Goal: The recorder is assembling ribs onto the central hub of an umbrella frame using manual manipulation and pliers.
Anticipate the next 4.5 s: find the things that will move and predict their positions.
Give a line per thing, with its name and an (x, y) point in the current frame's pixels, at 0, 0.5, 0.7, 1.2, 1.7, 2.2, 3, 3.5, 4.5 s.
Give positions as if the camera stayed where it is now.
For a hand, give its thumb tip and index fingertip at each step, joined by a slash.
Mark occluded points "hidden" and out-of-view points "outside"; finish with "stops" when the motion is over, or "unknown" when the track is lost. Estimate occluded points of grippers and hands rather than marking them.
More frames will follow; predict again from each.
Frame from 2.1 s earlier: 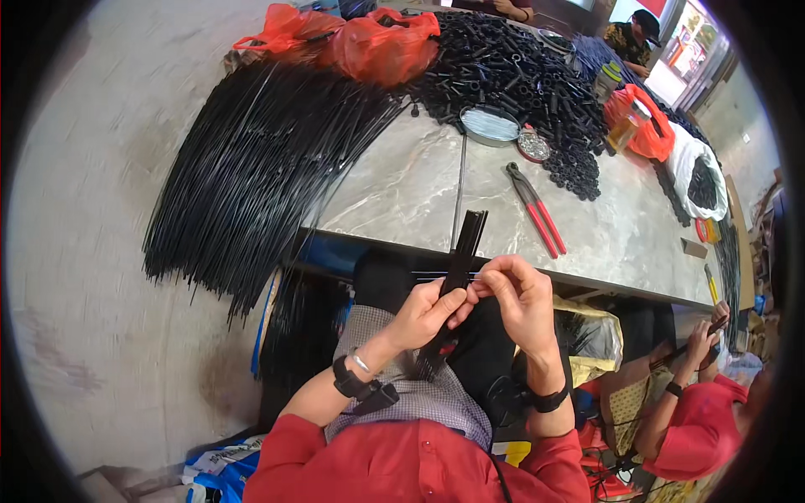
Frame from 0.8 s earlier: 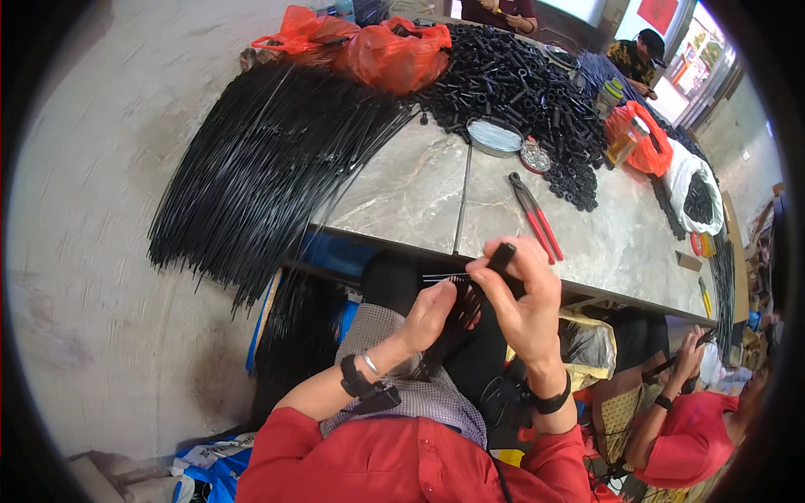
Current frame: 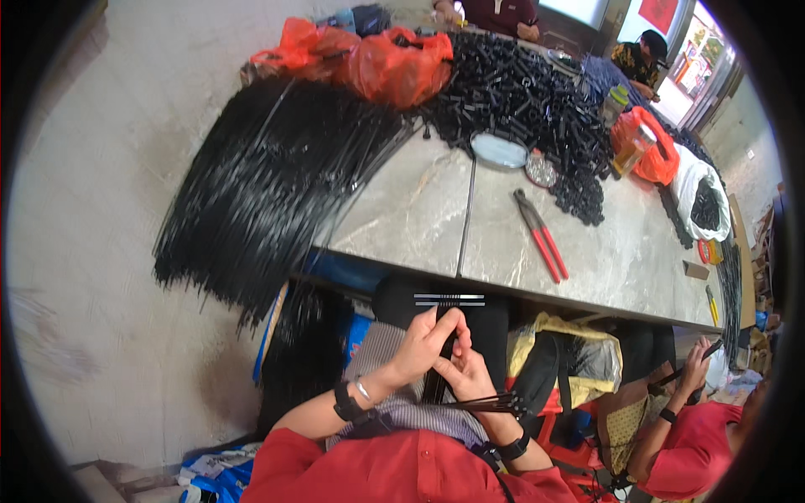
bundle of wired black umbrella ribs: (440, 365) (443, 365) (441, 370) (439, 372) (439, 372) (439, 373) (446, 385) (448, 380) (468, 374)
left hand: (456, 313)/(463, 334) (456, 321)/(456, 320) (444, 332)/(437, 327) (436, 337)/(430, 339) (438, 333)/(431, 335) (440, 334)/(432, 339) (509, 457)/(512, 441) (533, 472)/(522, 461) (421, 149)/(417, 142)
right hand: (433, 361)/(437, 341) (438, 355)/(428, 355) (437, 355)/(429, 351) (436, 356)/(425, 355) (436, 356)/(425, 356) (436, 355)/(426, 358) (448, 356)/(439, 359) (449, 356)/(441, 359) (472, 350)/(465, 352)

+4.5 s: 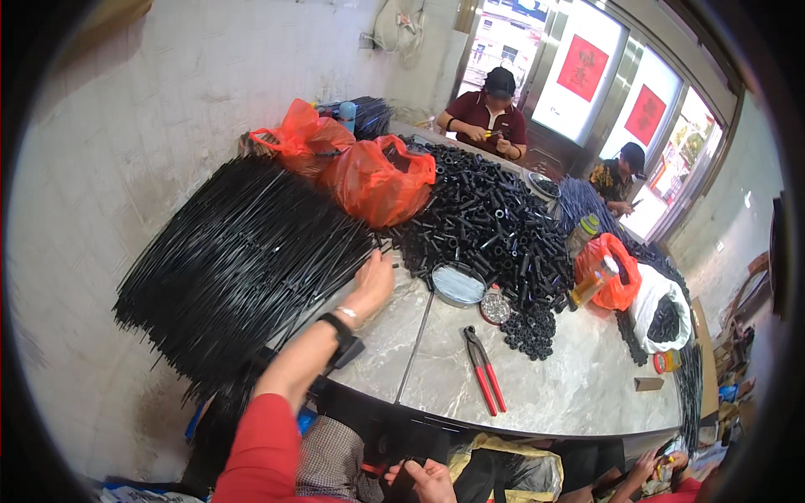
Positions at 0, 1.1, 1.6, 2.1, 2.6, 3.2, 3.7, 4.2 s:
bundle of wired black umbrella ribs: (402, 483) (389, 501) outside stops
black plastic tubular hub: hidden (371, 352) (363, 437) (348, 418) (398, 419) (390, 424) (379, 421) (390, 426)
left hand: (391, 270)/(389, 262) (364, 354)/(377, 348) (358, 440)/(372, 436) (346, 421)/(358, 425) (410, 443)/(391, 434) (395, 447)/(384, 438) (389, 444)/(382, 433) (395, 447)/(388, 437)
right hand: (408, 463)/(402, 463) (395, 479)/(387, 478) (376, 490)/(368, 488) (368, 488)/(361, 490) stops

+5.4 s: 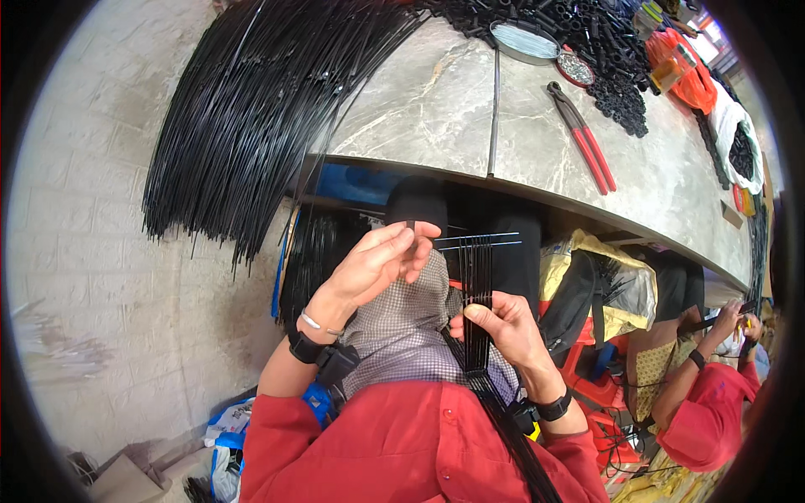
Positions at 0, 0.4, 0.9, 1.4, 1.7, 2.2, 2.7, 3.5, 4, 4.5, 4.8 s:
black plastic tubular hub: (411, 231) (428, 231) (431, 227) (431, 228) (430, 227) (434, 227) (442, 231) (448, 233) stops
left hand: (411, 228)/(436, 231) (426, 234)/(440, 232) (425, 231)/(441, 226) (429, 228)/(443, 222) (432, 230)/(444, 223) (428, 224)/(448, 229) (438, 231)/(454, 235) (446, 234)/(459, 239) (436, 224)/(456, 234) (453, 260)/(463, 246) (451, 259)/(462, 244)

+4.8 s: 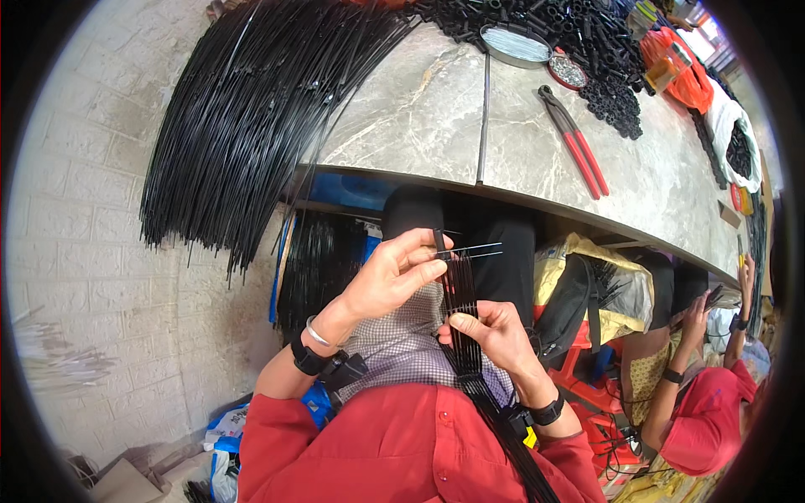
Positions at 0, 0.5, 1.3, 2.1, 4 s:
right hand: (454, 317)/(446, 322) (452, 317)/(445, 322) (457, 294)/(450, 286) (457, 301)/(447, 295) (460, 305)/(456, 301)

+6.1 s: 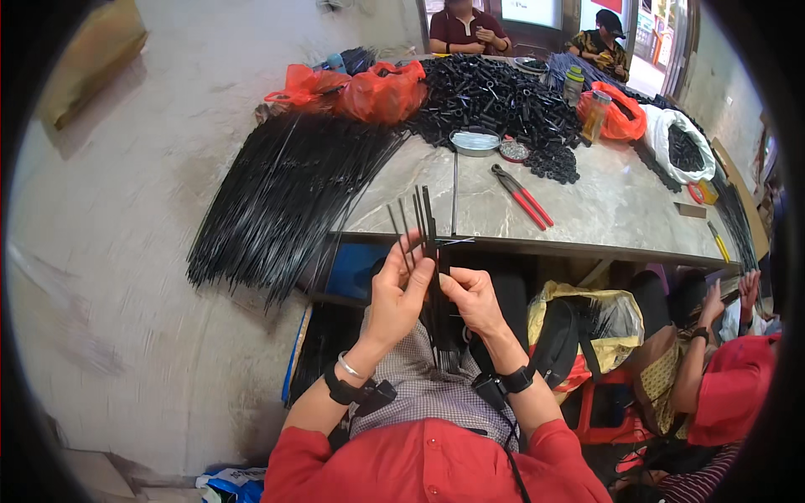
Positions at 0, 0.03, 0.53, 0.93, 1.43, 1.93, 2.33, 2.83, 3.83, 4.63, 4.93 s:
bundle of wired black umbrella ribs: (434, 292) (433, 294) (433, 317) (431, 311) (427, 300) (427, 300) (427, 305) (427, 310) (432, 303) stops
black plastic tubular hub: (433, 235) (433, 237) (441, 259) (442, 263) (437, 263) (430, 266) (430, 271) (431, 274) (431, 273) (438, 270) (440, 274)
left hand: (430, 264)/(418, 232) (425, 264)/(419, 235) (439, 280)/(437, 246) (444, 289)/(448, 255) (439, 287)/(442, 262) (435, 290)/(438, 269) (433, 296)/(438, 274) (437, 294)/(441, 278) (442, 302)/(443, 279) (451, 296)/(448, 274) (452, 303)/(452, 280)
right hand: (439, 280)/(430, 286) (439, 282)/(429, 289) (441, 304)/(433, 299) (444, 304)/(440, 305) (446, 297)/(448, 291) (440, 295)/(441, 293) (440, 299)/(444, 296) (439, 301)/(441, 299) (446, 304)/(447, 297) (451, 300)/(452, 291) (450, 306)/(450, 299)

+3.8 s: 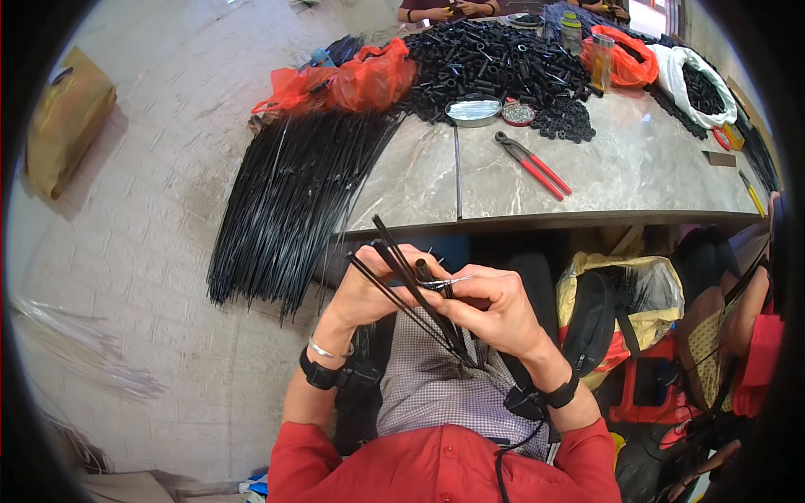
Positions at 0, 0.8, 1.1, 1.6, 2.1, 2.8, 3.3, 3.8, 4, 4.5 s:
black plastic tubular hub: (424, 273) (432, 268) (434, 273) (437, 264) (435, 259) (436, 258) (434, 255) (426, 256) stops
left hand: (440, 304)/(439, 277) (448, 296)/(444, 272) (450, 304)/(449, 278) (450, 290)/(450, 259) (443, 284)/(445, 248) (437, 280)/(440, 245) (433, 276)/(441, 246) (428, 278)/(433, 245) (425, 278)/(429, 244) (432, 284)/(434, 249)
right hand: (446, 305)/(447, 296) (452, 299)/(453, 289) (451, 305)/(451, 298) (451, 296)/(453, 287) (452, 291)/(453, 285) (455, 288)/(452, 282) (458, 287)/(454, 278) (452, 289)/(452, 281) stops

